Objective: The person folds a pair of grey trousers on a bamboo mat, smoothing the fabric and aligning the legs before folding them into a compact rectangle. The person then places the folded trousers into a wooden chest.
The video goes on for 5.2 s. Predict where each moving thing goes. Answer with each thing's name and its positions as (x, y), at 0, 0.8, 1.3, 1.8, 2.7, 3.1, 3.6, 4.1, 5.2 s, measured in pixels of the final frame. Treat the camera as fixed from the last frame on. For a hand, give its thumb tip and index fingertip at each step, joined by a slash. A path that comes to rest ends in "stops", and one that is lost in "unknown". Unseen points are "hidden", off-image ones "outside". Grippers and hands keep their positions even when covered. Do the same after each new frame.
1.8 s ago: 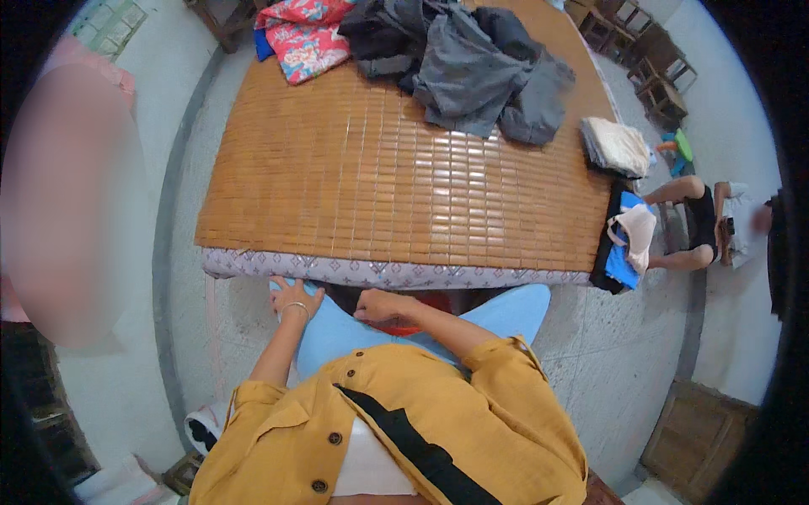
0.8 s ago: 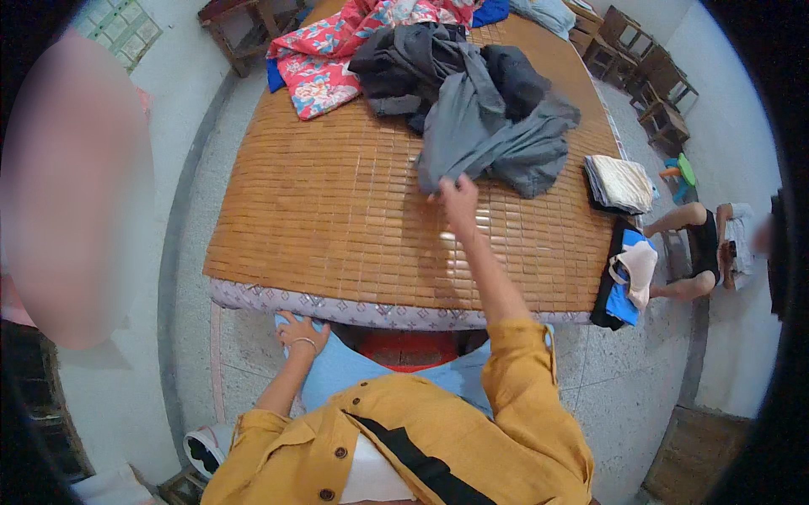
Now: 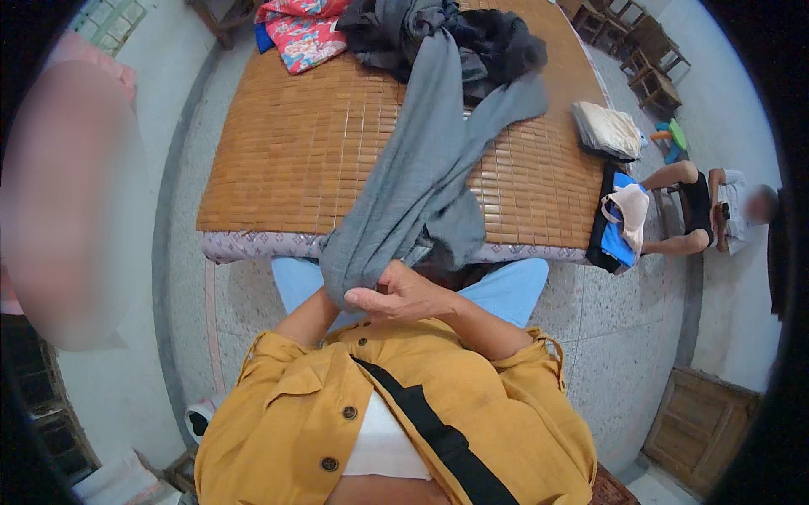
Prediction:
grey trousers: (415, 183) (349, 252) (343, 173) (354, 175) (354, 185) (366, 183) (373, 203) (365, 210) (377, 207)
left hand: (397, 254)/(377, 208) (249, 235)/(236, 219) (205, 175)/(196, 174) (328, 231)/(314, 229) (294, 222)/(282, 214) (279, 224)/(277, 218) (290, 224)/(279, 204) (278, 226)/(281, 203) (277, 235)/(284, 217)
right hand: (355, 302)/(352, 298) (486, 95)/(467, 93) (524, 95)/(523, 89) (424, 208)/(418, 192) (477, 204)/(480, 189) (524, 173)/(522, 173) (512, 181)/(523, 179) (603, 195)/(599, 200) (517, 179)/(517, 178)

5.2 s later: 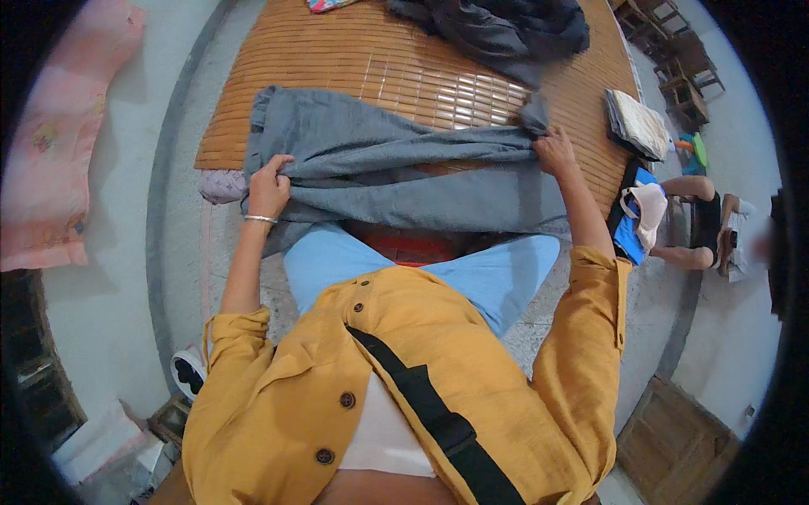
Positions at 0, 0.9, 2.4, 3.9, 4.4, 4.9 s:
grey trousers: (392, 157) (409, 162) (418, 148) (449, 112) (428, 59) (340, 71)
left hand: (279, 176)/(289, 157) (284, 177)/(288, 162) (282, 181)/(285, 169) (305, 156)/(309, 141) (186, 126)/(188, 120) (106, 186)/(111, 175)
right hand: (540, 151)/(540, 151) (570, 137)/(573, 136) (561, 157)/(564, 156) unknown

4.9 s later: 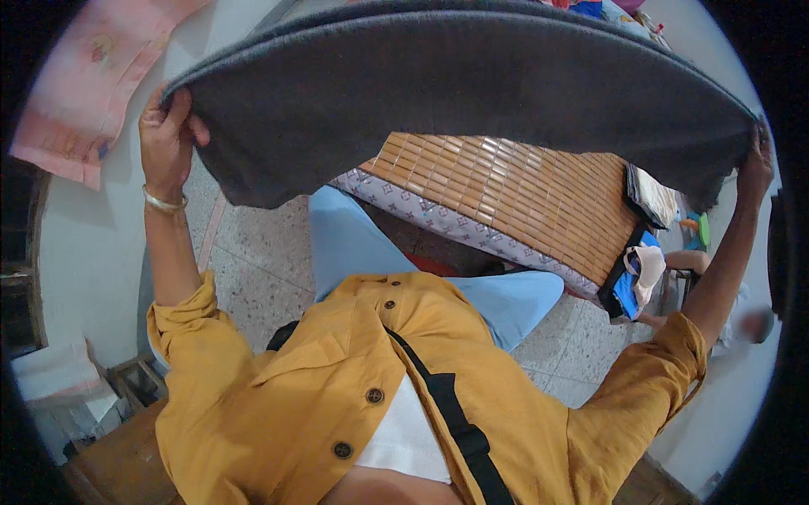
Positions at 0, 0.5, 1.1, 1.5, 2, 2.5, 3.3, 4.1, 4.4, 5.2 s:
grey trousers: (455, 76) (420, 19) (432, 128) (436, 130) (445, 156) (438, 153) (432, 151) (429, 151) (425, 142) (420, 147)
left hand: (187, 92)/(194, 85) (169, 25)/(169, 30) (342, 163)/(339, 154) (352, 151)/(337, 140) (371, 185)/(368, 177) (339, 113)/(333, 102) (302, 63)/(306, 56) (348, 105)/(341, 102) (321, 73)/(313, 72) (314, 109)/(299, 94)

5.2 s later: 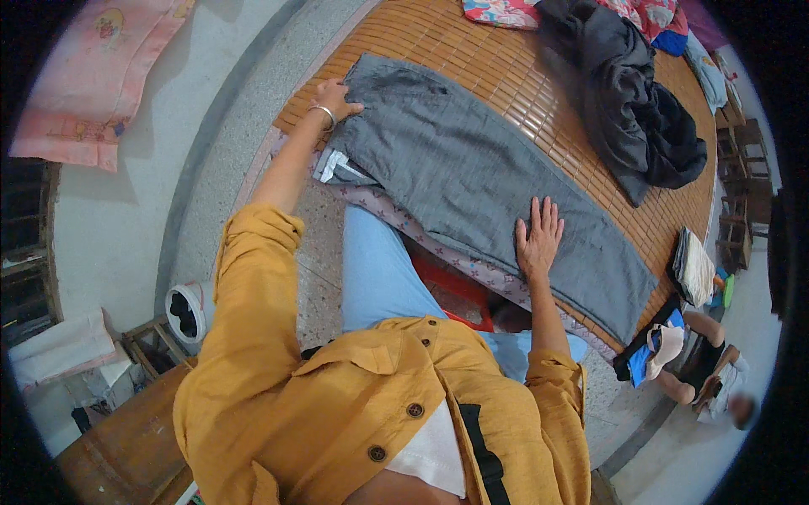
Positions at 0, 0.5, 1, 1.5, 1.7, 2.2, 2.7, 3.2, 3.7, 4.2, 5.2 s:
left hand: (363, 106)/(346, 85) (372, 99)/(360, 84) (372, 103)/(366, 90) (337, 136)/(323, 128) (340, 140)/(327, 140) (341, 152)/(335, 149) (336, 134)/(319, 126) (346, 114)/(333, 110) (343, 112)/(331, 108) (336, 139)/(320, 130) (343, 138)/(329, 124)

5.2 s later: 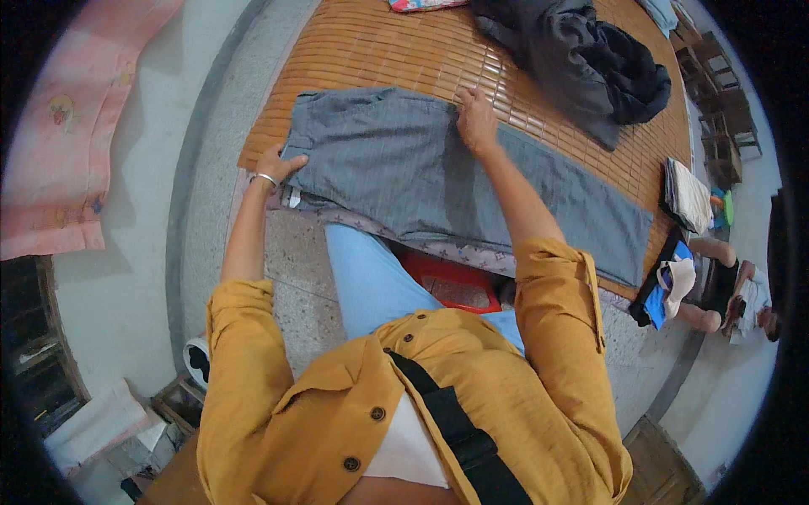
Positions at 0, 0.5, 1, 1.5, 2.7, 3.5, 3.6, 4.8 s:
grey trousers: (449, 174) (450, 180) (465, 190) (586, 208) (469, 168) stops
left hand: (306, 160)/(290, 150) (303, 169)/(288, 156) (284, 140)/(282, 120) (592, 215)/(594, 187) (393, 165)/(381, 140) (493, 246)/(504, 226) (484, 237)/(491, 217) (393, 190)/(391, 170)
right hand: (460, 110)/(459, 98) (417, 160)/(432, 133) (422, 162)/(438, 139) (503, 184)/(489, 170) (535, 180)/(553, 178) (512, 140)/(513, 131) (518, 139)/(519, 129) (548, 197)/(556, 190)

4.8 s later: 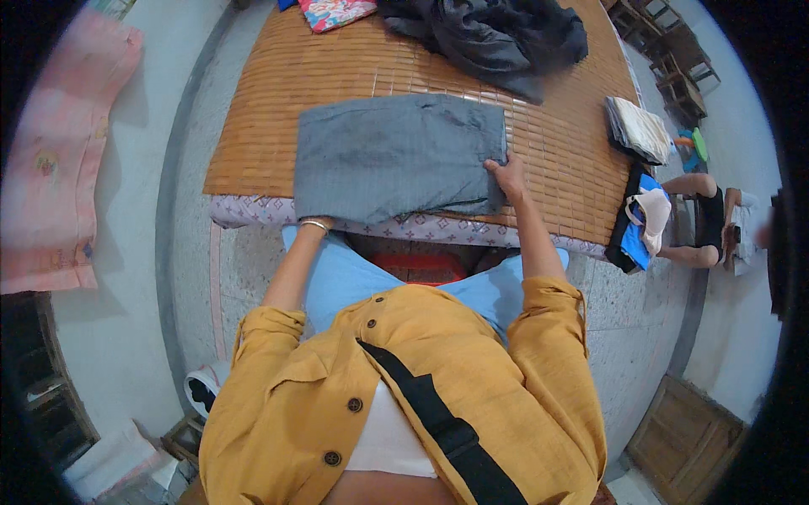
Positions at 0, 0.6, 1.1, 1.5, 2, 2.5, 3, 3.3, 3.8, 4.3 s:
grey trousers: (398, 157) (399, 156) (399, 156) (404, 160) (405, 169) (378, 165) (365, 168) (369, 172) (446, 161) (448, 162)
left hand: (338, 190)/(333, 173) (337, 197)/(332, 181) (335, 212)/(329, 201) (344, 182)/(333, 153) (433, 235)/(434, 193) (390, 169)/(421, 174) (336, 194)/(381, 184) (403, 208)/(388, 196) (428, 181)/(419, 175) (423, 192)/(413, 184)
right hand: (486, 162)/(493, 154) (484, 158)/(494, 151) (486, 163)/(513, 157) (485, 173)/(497, 172) (494, 191)/(504, 180) (429, 169)/(442, 128) (419, 137)/(435, 110) (413, 135)/(428, 118) (496, 188)/(515, 163) (445, 227)/(457, 183)

